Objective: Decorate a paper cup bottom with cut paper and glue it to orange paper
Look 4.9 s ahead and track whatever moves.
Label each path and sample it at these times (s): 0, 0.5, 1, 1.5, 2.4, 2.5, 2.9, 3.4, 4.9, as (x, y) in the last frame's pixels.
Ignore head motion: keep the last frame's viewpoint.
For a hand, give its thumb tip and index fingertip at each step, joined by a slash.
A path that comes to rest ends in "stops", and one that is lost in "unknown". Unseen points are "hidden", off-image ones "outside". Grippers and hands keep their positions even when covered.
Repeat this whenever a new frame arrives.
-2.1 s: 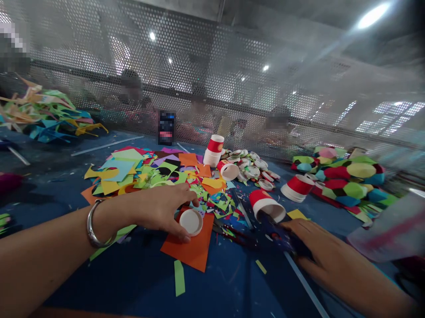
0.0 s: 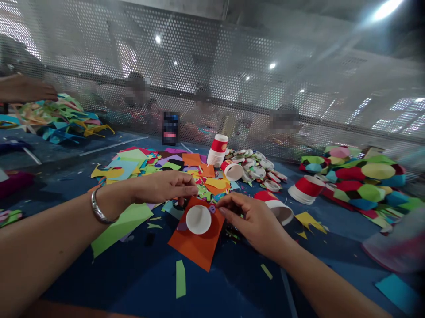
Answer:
white paper cup bottom: (199, 219) (200, 216) (201, 217) (202, 217) (203, 221) (204, 219) (205, 211) (208, 212) (206, 203)
orange paper square: (197, 238) (199, 232) (199, 233) (202, 235) (202, 238) (203, 237) (204, 226) (206, 226) (205, 222)
left hand: (201, 193)/(194, 200) (199, 218)/(192, 210) (200, 221)/(195, 212) (199, 218)/(199, 210) (202, 222)/(199, 217) (203, 221)/(200, 216) (206, 213)/(200, 206) (207, 213)/(201, 208) (208, 207)/(206, 200)
right hand: (221, 209)/(217, 210) (222, 207)/(219, 209) (222, 209)/(217, 209) (222, 209)/(218, 203) (222, 208)/(220, 208) (223, 206)/(222, 204) (229, 203)/(225, 201) (226, 202)/(225, 204) (227, 199)/(226, 189)

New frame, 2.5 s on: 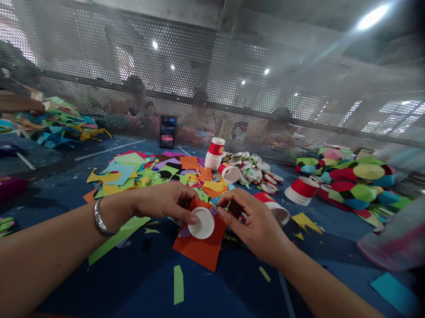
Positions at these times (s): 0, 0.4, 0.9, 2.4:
white paper cup bottom: (201, 223) (203, 214) (205, 215) (204, 206)
orange paper square: (201, 240) (202, 230) (203, 229) (203, 226)
left hand: (201, 224)/(197, 220) (203, 216)/(197, 210) (205, 217)/(199, 211) (205, 210)/(204, 203)
right hand: (221, 209)/(219, 207) (226, 206)/(222, 204) (223, 205)/(222, 207) (224, 202)/(223, 191)

